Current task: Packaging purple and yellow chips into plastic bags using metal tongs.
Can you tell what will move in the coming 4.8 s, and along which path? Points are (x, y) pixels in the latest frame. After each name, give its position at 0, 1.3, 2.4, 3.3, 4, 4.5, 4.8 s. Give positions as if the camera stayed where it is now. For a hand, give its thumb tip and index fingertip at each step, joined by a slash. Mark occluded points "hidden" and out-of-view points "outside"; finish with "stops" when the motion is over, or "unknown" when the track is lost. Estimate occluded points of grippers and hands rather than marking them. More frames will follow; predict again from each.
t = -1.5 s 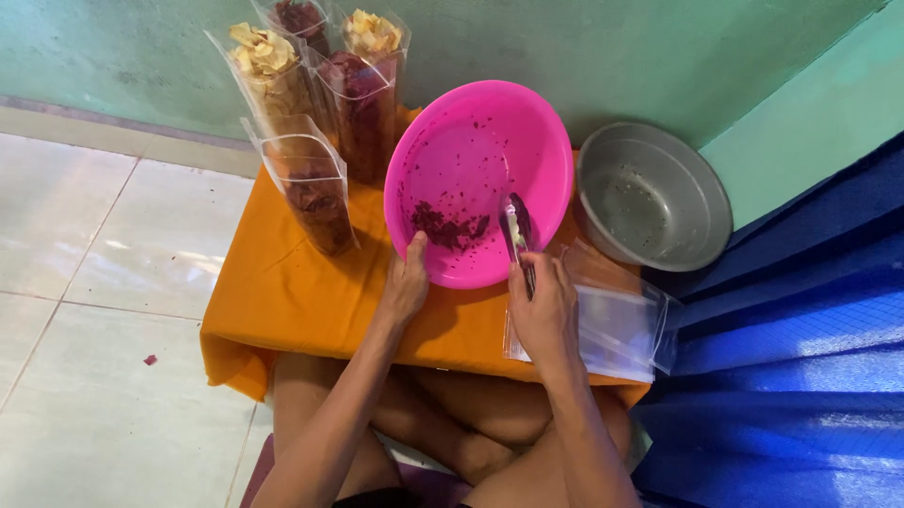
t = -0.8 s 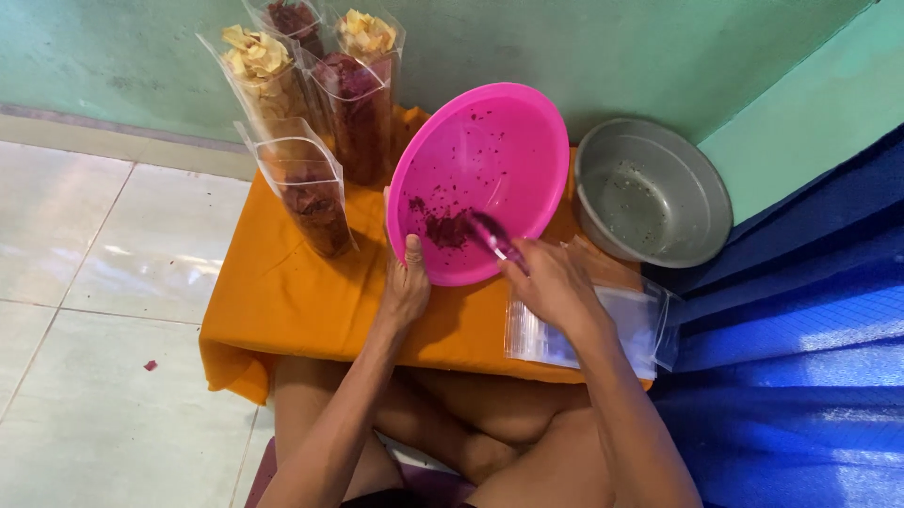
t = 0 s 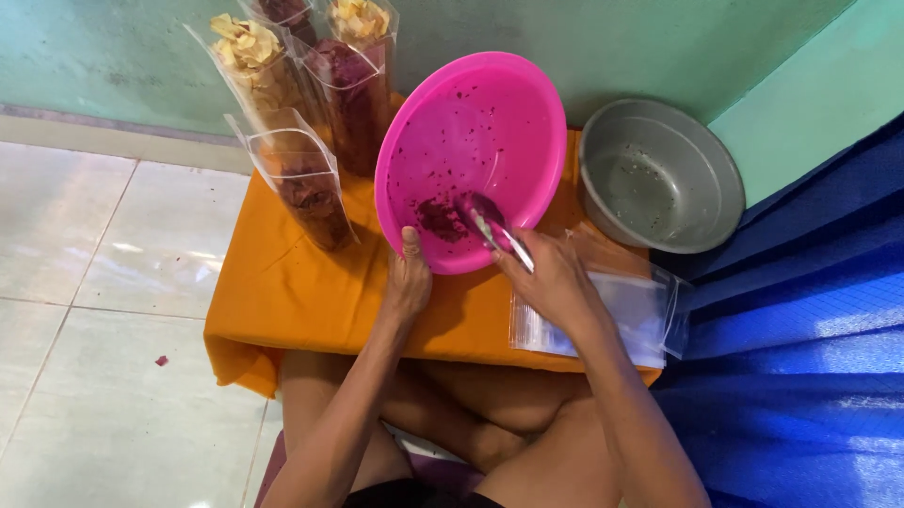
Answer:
pink plastic bowl: (470, 162) (467, 192) (467, 192) (467, 192) (501, 163) (486, 146) (481, 147)
metal tongs: (497, 234) (519, 230) (390, 147) (544, 223) (464, 208) (442, 230) (451, 226)
clear bag partly filled with purple chips: (307, 189) (307, 189) (344, 175) (304, 185) stops
left hand: (408, 229)/(426, 207) (385, 244)/(396, 257) (377, 206)/(288, 119) (410, 264)/(390, 246) (423, 227)/(423, 210) (416, 226)/(432, 224) (415, 227)/(428, 227)
right hand: (494, 253)/(504, 238) (519, 222)/(508, 235) (386, 167)/(407, 143) (546, 229)/(543, 227) (483, 221)/(479, 207) (460, 254)/(458, 238) (464, 254)/(463, 236)

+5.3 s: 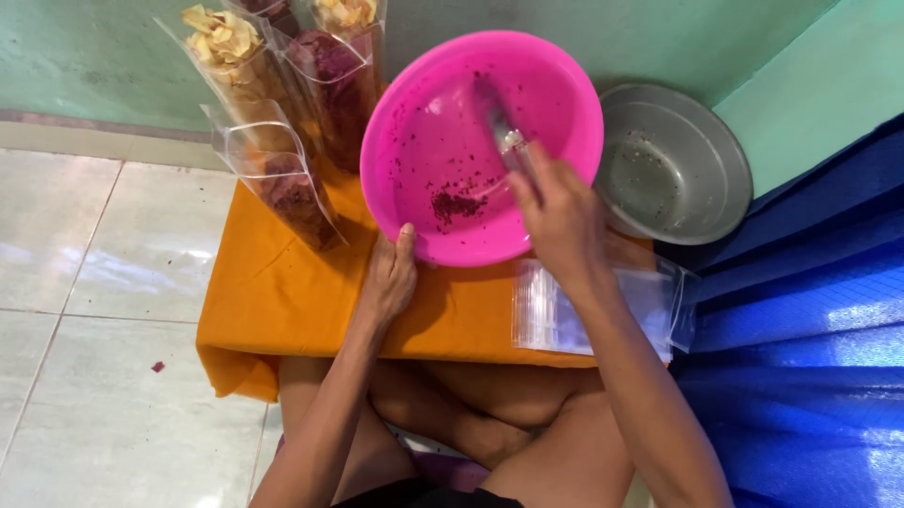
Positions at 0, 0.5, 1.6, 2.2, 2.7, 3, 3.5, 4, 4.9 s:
pink plastic bowl: (482, 148) (500, 154) (472, 136) (481, 137) (486, 143) (473, 136) (476, 139) (477, 149) (496, 133)
metal tongs: (511, 144) (460, 200) (495, 192) (500, 205) (447, 191) (458, 209) (528, 169) (477, 157) (501, 208)
left hand: (404, 225)/(415, 215) (423, 230)/(429, 227) (411, 219)/(416, 221) (417, 222)/(422, 224) (421, 232)/(425, 226) (411, 224)/(417, 221) (414, 222)/(419, 216) (414, 226)/(418, 219) (427, 208)/(428, 189)
right hand: (512, 179)/(531, 142) (477, 195)/(457, 195) (497, 223)/(506, 205) (505, 227)/(513, 209) (460, 218)/(450, 198) (468, 238)/(463, 217) (524, 196)/(535, 172) (479, 181)/(491, 154) (504, 230)/(511, 225)

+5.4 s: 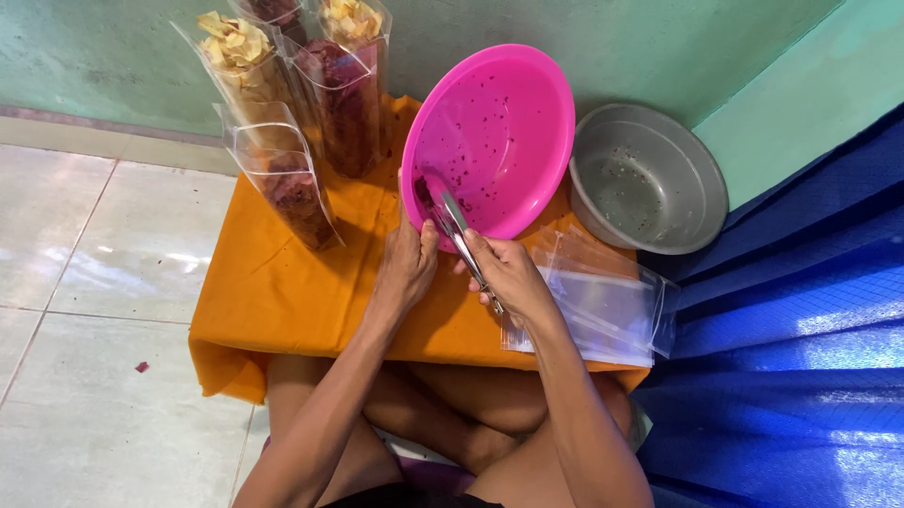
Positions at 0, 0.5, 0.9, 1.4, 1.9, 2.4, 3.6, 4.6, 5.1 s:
pink plastic bowl: (489, 148) (485, 154) (454, 166) (454, 166) (454, 166) (464, 165) (479, 140) (479, 150) (471, 142)
metal tongs: (460, 236) (470, 241) (486, 209) (327, 148) (343, 126) (512, 194) (471, 219) (458, 233) (521, 221)
left hand: (430, 220)/(407, 173) (431, 214)/(418, 178) (400, 232)/(388, 216) (335, 192)/(196, 128) (345, 215)/(198, 160) (414, 201)/(423, 215) (420, 227)/(417, 199) (424, 228)/(398, 183) (419, 217)/(407, 187)
right hand: (471, 232)/(453, 258) (480, 231)/(470, 246) (497, 202)/(488, 220) (347, 171)/(348, 150) (378, 145)/(378, 145) (521, 211)/(532, 205) (473, 239)/(484, 241) (475, 225)/(455, 235) (533, 229)/(523, 239)

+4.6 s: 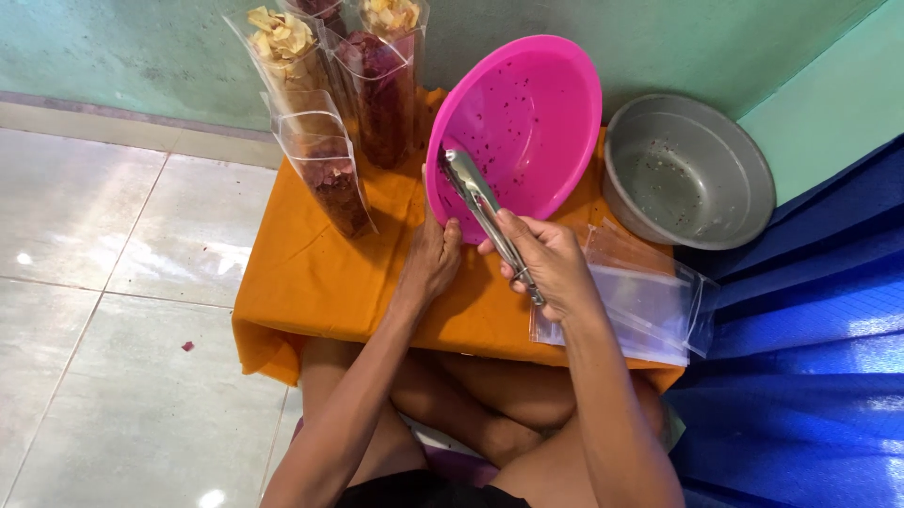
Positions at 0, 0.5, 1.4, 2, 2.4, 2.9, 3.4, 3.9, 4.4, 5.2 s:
pink plastic bowl: (513, 138) (505, 130) (526, 126) (509, 156) stops
metal tongs: (489, 222) (552, 212) (494, 222) (525, 195) (385, 137) (341, 131) (338, 123) (401, 100) (518, 202) (510, 233)
left hand: (454, 216)/(429, 171) (450, 206)/(438, 176) (467, 220)/(465, 209) (449, 197)/(455, 194) (341, 174)/(240, 142) (373, 175)/(251, 117) (375, 178)/(267, 120) (379, 185)/(261, 129) (396, 256)/(381, 241) (433, 271)/(427, 258)
right hand: (506, 213)/(485, 223) (565, 220)/(554, 230) (500, 210)/(484, 225) (537, 192)/(524, 216) (414, 146)/(405, 151) (362, 159)/(376, 130) (371, 149)/(381, 131) (432, 141)/(427, 136) (525, 242)/(523, 225) (517, 270)/(509, 251)

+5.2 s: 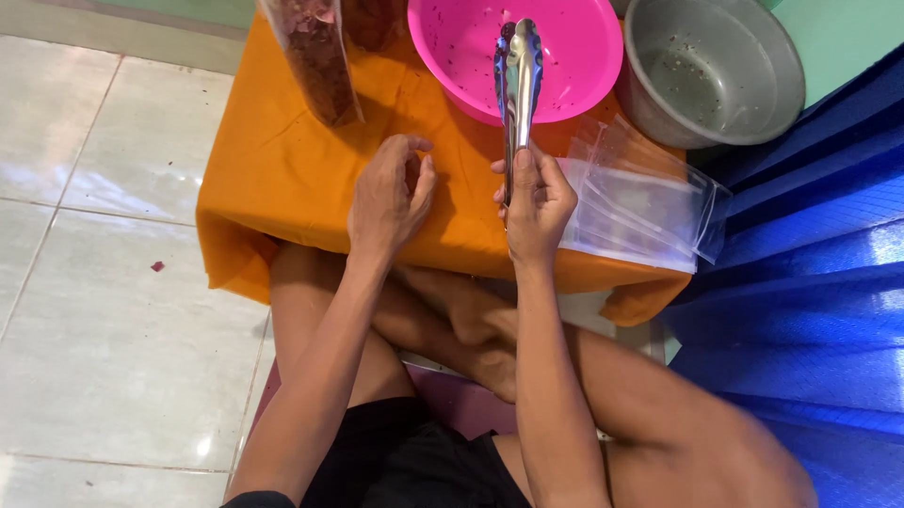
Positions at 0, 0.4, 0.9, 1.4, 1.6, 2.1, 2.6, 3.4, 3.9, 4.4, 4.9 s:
pink plastic bowl: (514, 40) (514, 40) (514, 40) (514, 40) (514, 40) (520, 23) (531, 13) outside outside outside outside
metal tongs: (517, 113) (513, 114) (518, 113) (523, 121) (525, 125) (570, 86) (508, 76) (542, 84) (487, 93) (519, 79) (539, 97)
left hand: (428, 160)/(422, 145) (425, 160)/(420, 144) (424, 160)/(417, 143) (428, 133)/(421, 117) (431, 66)/(424, 67) (441, 84)/(448, 77) (446, 86)/(458, 81) (447, 74)/(451, 54) (458, 82)/(422, 24) (460, 96)/(429, 27) (448, 81)/(462, 58)
right hand: (523, 154)/(513, 139) (523, 156)/(512, 143) (526, 152)/(515, 138) (533, 157)/(520, 143) (535, 163)/(520, 155) (593, 116)/(568, 125) (517, 110)/(510, 113) (541, 102)/(554, 98) (505, 102)/(488, 127) (539, 50)/(501, 75) (561, 96)/(534, 116)

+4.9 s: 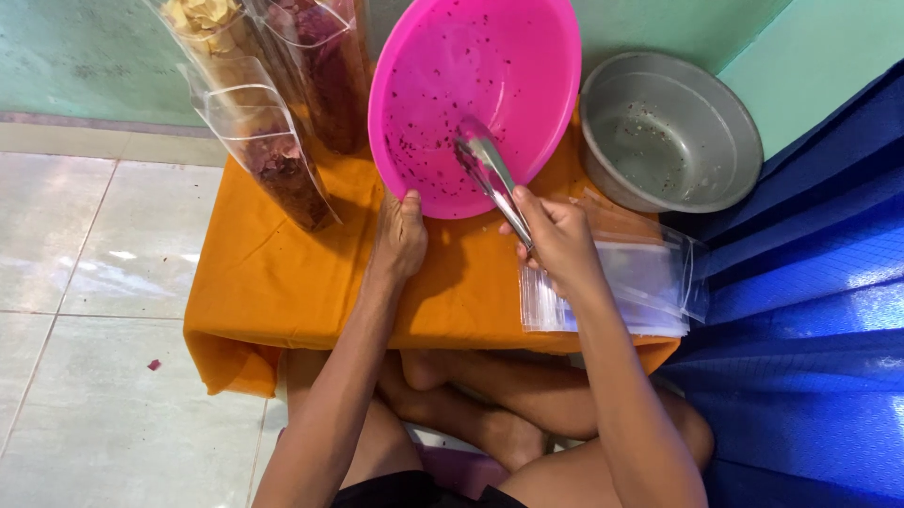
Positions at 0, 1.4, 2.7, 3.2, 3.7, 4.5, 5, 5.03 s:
pink plastic bowl: (475, 96) (477, 103) (476, 114) (481, 111) (470, 137) (446, 140) stops
metal tongs: (501, 190) (504, 180) (526, 177) (462, 204) (468, 179) (340, 102) (380, 139) (381, 138)
clear bag partly filled with purple chips: (270, 154) (270, 154) (270, 154) (270, 154) (270, 154) (307, 144) (342, 157) (342, 157)
left hand: (411, 187)/(425, 160) (410, 190)/(420, 154) (408, 194)/(412, 152) (408, 195)/(422, 156) (394, 193)/(377, 140) (328, 174)/(226, 91) (351, 184)/(281, 92) (352, 185)/(283, 92)
right hand: (521, 190)/(500, 206) (522, 196)/(511, 228) (542, 195)/(544, 198) (474, 213)/(477, 232) (491, 175)/(469, 190) (380, 117)/(385, 165) (407, 158)/(414, 126) (406, 160)/(415, 127)

